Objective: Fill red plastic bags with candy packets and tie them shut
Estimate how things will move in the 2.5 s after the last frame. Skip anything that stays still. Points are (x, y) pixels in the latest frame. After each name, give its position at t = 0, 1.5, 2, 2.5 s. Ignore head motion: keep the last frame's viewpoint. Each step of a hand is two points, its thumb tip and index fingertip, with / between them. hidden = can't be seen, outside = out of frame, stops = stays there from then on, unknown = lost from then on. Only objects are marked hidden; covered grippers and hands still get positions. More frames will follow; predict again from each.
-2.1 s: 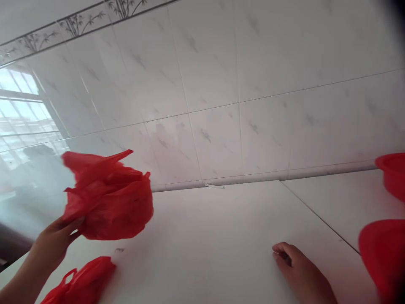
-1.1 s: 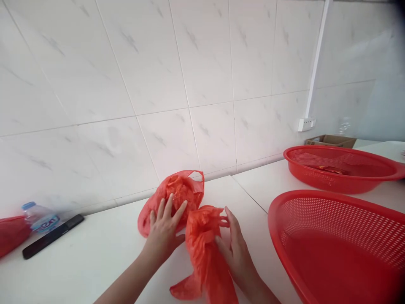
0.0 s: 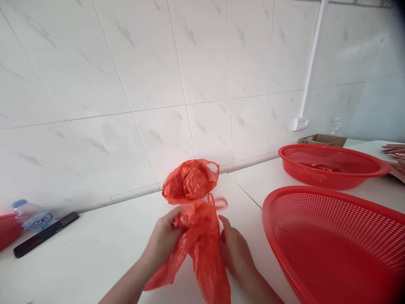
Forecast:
red plastic bag: (197, 245) (190, 236) (210, 267) (214, 273)
red plastic colander basket: (335, 247) (335, 247) (335, 247) (270, 215)
left hand: (186, 228)/(194, 220) (197, 245)/(202, 236) (211, 283)/(209, 294) (206, 280)/(215, 286)
right hand: (218, 234)/(215, 224) (232, 277)/(226, 247) unknown

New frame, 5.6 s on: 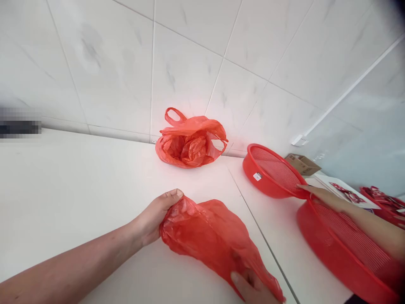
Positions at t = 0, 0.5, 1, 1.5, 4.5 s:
red plastic bag: (214, 241) (218, 244) (210, 233) (216, 237) (203, 216)
left hand: (186, 193)/(179, 205) (194, 207)/(187, 220) (193, 206)/(195, 218) (192, 201)/(203, 209) (183, 196)/(194, 189)

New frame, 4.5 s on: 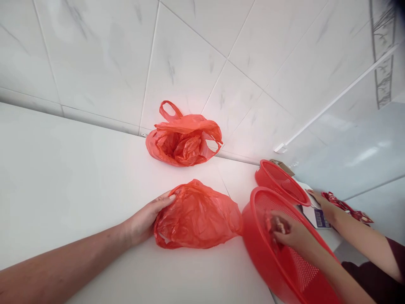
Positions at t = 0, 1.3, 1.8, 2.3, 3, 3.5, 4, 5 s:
left hand: (177, 196)/(188, 189) (180, 196)/(192, 187) (180, 197)/(191, 189) (180, 196)/(191, 188) (179, 197)/(192, 188) (180, 197)/(191, 188) (180, 197)/(191, 188) (171, 239)/(181, 189)

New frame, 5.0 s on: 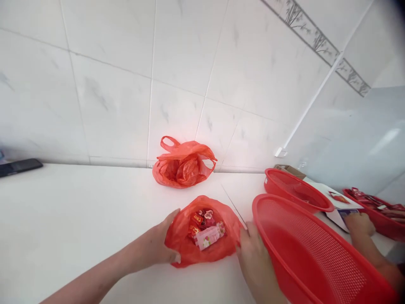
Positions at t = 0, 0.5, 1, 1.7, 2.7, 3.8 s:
red plastic bag: (204, 231) (221, 220) (223, 220) (217, 246) (208, 237) (188, 240)
left hand: (177, 250)/(183, 206) (181, 164)/(179, 145) (172, 159)/(176, 147) (208, 210)/(215, 200) (196, 212)/(191, 217) (168, 247)/(182, 240)
right hand: (241, 237)/(238, 231) (295, 179)/(285, 182) (279, 174)/(270, 182) (207, 187)/(206, 205) (205, 215)/(197, 208) (207, 212)/(205, 211)

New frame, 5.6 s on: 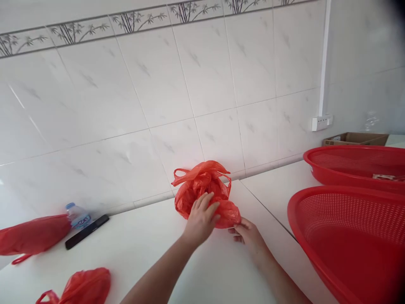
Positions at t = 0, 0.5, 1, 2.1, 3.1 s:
red plastic bag: (226, 214) (232, 232) (241, 256) (228, 222) (217, 216)
left hand: (216, 215)/(219, 205) (203, 199)/(206, 188) (231, 251)/(228, 230) (201, 232)/(197, 222) (187, 221)/(186, 226)

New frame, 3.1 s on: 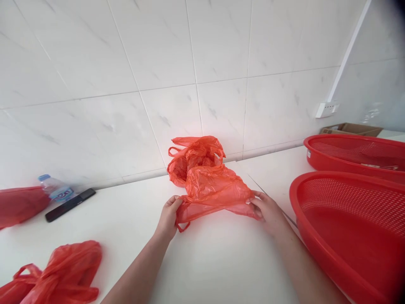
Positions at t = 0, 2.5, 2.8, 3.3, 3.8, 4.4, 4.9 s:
red plastic bag: (216, 194) (224, 216) (211, 208) (211, 217) (214, 213) (227, 229) (218, 235)
left hand: (185, 198)/(183, 203) (208, 222)/(214, 221) (198, 212)/(199, 215) (187, 196)/(188, 198) (224, 237)/(229, 223) (214, 267)/(228, 247) (196, 220)/(189, 205)
right hand: (248, 198)/(248, 192) (250, 193)/(246, 196) (236, 202)/(236, 197) (231, 212)/(228, 216) (232, 215)/(232, 217) (237, 212)/(231, 202) (229, 204)/(235, 217)

